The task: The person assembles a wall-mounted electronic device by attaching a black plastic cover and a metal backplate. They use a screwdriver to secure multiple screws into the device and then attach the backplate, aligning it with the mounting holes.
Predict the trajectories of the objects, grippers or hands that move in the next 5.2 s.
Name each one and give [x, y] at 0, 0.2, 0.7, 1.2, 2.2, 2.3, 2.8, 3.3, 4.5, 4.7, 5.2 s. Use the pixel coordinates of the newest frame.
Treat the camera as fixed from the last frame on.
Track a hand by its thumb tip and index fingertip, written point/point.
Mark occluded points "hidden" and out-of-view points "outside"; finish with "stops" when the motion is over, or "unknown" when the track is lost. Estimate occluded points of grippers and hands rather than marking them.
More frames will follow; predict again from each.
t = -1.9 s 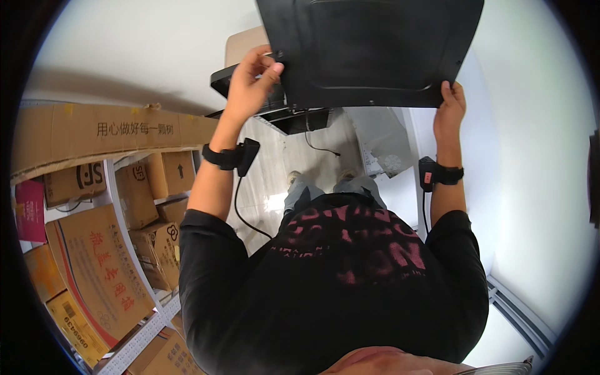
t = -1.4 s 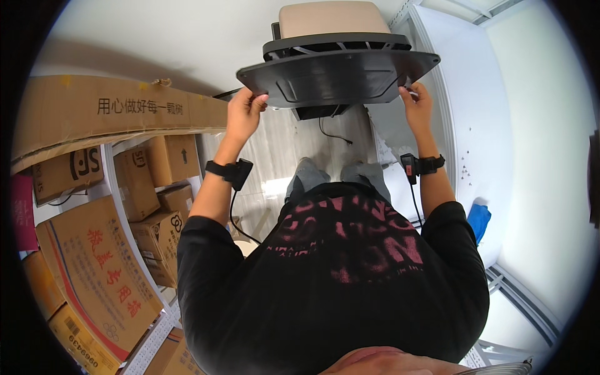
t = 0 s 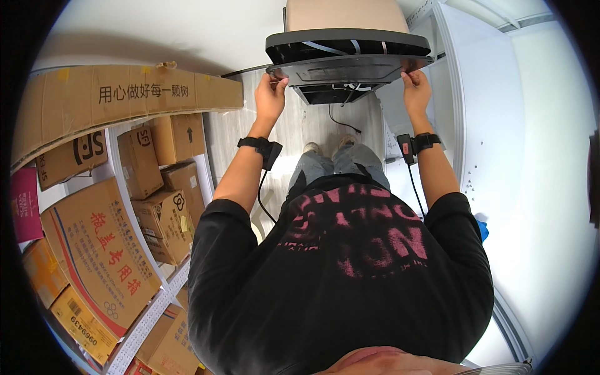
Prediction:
black plastic cover: [347, 70] [348, 71] [346, 69] [343, 64] [346, 64] [346, 63] [346, 64] [344, 64] [334, 48] stops
left hand: [286, 79]/[281, 78] [287, 79]/[281, 79] [288, 77]/[274, 72] [285, 62]/[271, 46] [314, 51]/[302, 17] [339, 54]/[334, 25] [342, 50]/[342, 34] [342, 50]/[342, 31] [362, 157]/[365, 153] [365, 161]/[367, 159] [370, 151]/[371, 149]
right hand: [403, 73]/[409, 76] [402, 75]/[409, 76] [399, 71]/[409, 70] [397, 71]/[407, 72] [393, 69]/[402, 61] [393, 69]/[403, 60] [392, 71]/[402, 59] [388, 69]/[403, 55] [372, 176]/[372, 174] [373, 174]/[371, 174] [390, 157]/[394, 165]

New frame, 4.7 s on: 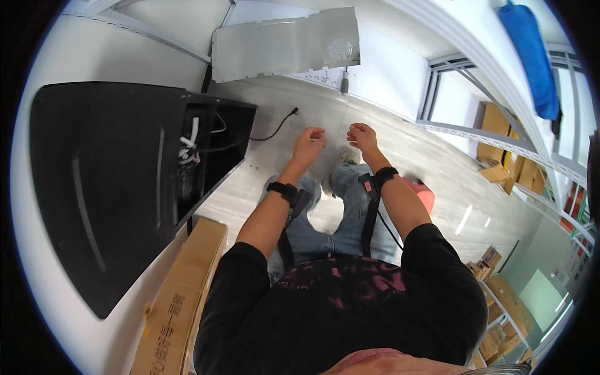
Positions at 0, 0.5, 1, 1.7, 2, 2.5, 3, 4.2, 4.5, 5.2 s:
gray-handled screwdriver: [345, 80] [348, 74] [351, 88] [451, 148] [483, 94] [475, 54] [323, 51] [171, 233] [159, 239] [127, 241]
small screw: hidden hidden hidden outside outside outside [115, 61] [105, 238] [78, 240] [61, 235]
left hand: [325, 137]/[323, 132] [323, 109]/[322, 105] [318, 113]/[317, 110] [342, 72]/[336, 62] outside outside [137, 77]/[151, 66] [115, 211]/[124, 206] [94, 213]/[97, 205] [83, 209]/[84, 201]
right hand: [350, 128]/[350, 128] [341, 84]/[354, 81] [346, 96]/[351, 99] [443, 166]/[439, 163] [474, 128]/[474, 104] [477, 91]/[469, 67] [382, 84]/[360, 45] [217, 251]/[202, 215] [193, 265]/[191, 227] [157, 269]/[162, 240]

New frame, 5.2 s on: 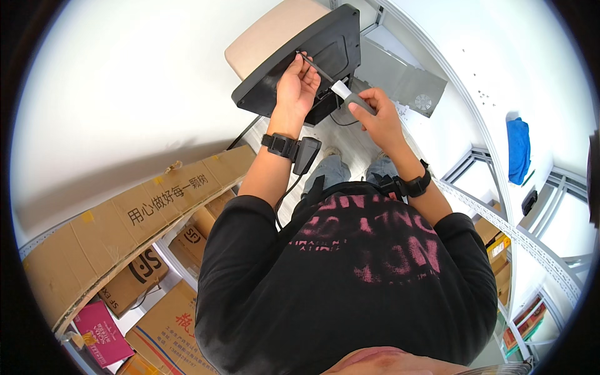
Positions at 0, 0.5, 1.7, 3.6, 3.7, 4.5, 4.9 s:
left hand: [298, 57]/[305, 56] [289, 58]/[286, 42] stops

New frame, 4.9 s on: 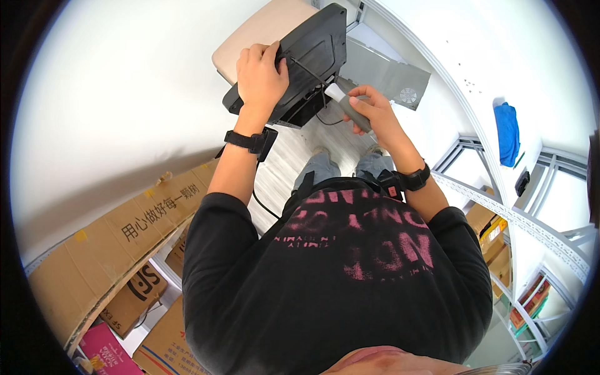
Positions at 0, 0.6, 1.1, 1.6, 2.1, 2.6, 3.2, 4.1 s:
gray-handled screwdriver: [335, 92] [451, 114] [482, 124] [472, 109] [441, 84] [408, 72] [380, 52] [373, 45]
small screw: hidden hidden [458, 80] [447, 62] [396, 44] [350, 47] [335, 20] [340, 11]
left hand: [283, 60]/[279, 44] [421, 71]/[425, 63] [457, 81]/[458, 77] [446, 58]/[447, 62] [393, 40]/[397, 44] [345, 44]/[350, 45] [331, 22]/[339, 21] [326, 19]/[322, 4]
right hand: [353, 98]/[350, 95] [452, 133]/[456, 124] [481, 141]/[485, 133] [476, 129]/[478, 117] [454, 103]/[450, 91] [422, 91]/[422, 76] [393, 68]/[393, 63] [385, 64]/[391, 50]

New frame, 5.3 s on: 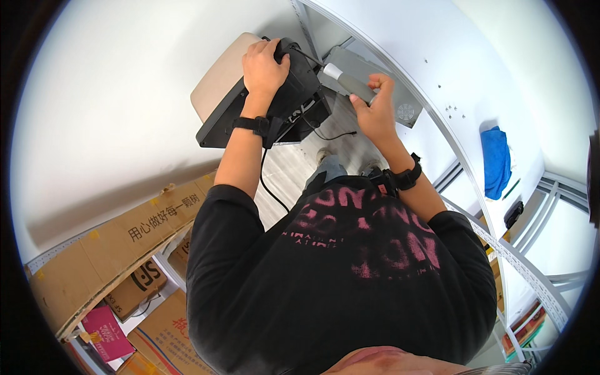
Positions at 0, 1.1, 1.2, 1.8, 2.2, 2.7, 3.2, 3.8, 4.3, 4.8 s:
gray-handled screwdriver: [333, 71] [333, 74] [330, 75] [334, 74] [331, 75] [329, 78] [328, 79] [427, 116] [467, 148] [444, 134]
small screw: hidden hidden hidden hidden hidden hidden hidden hidden [442, 108] [413, 87]
left hand: [285, 54]/[277, 40] [287, 56]/[279, 41] [286, 56]/[278, 41] [287, 56]/[279, 41] [286, 56]/[279, 41] [286, 56]/[279, 42] [286, 57]/[279, 43] [365, 71]/[368, 58] [440, 111]/[442, 106] [410, 83]/[414, 87]
right hand: [357, 87]/[372, 77] [353, 96]/[369, 86] [351, 98]/[366, 88] [355, 92]/[368, 83] [351, 93]/[366, 81] [346, 103]/[360, 93] [358, 91]/[348, 113] [441, 142]/[433, 140] [472, 171]/[468, 165] [453, 154]/[454, 148]

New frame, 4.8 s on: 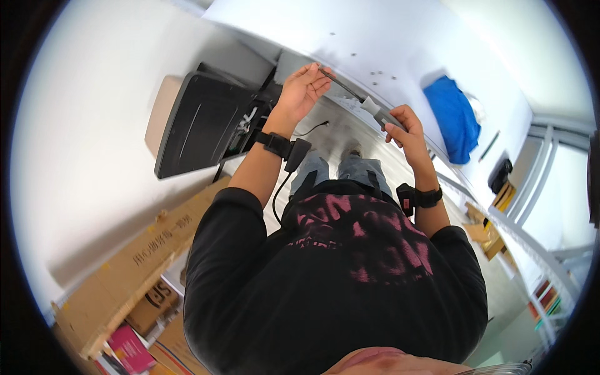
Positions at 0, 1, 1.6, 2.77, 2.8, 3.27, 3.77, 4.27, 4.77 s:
gray-handled screwdriver: [370, 106] [220, 172] [210, 183] [195, 184] stops
small screw: [319, 67] [190, 173] [183, 172] [165, 170] stops
left hand: [313, 65]/[319, 68] [187, 173]/[190, 171] [179, 172]/[183, 170] [173, 171]/[165, 167] [172, 170]/[162, 166] stops
right hand: [386, 125]/[389, 117] [232, 173]/[235, 166] [222, 194]/[224, 185] [207, 200]/[209, 186] [207, 199]/[208, 186] [209, 195]/[213, 184] [209, 194]/[216, 181] [201, 197]/[210, 184] [204, 195]/[212, 183]

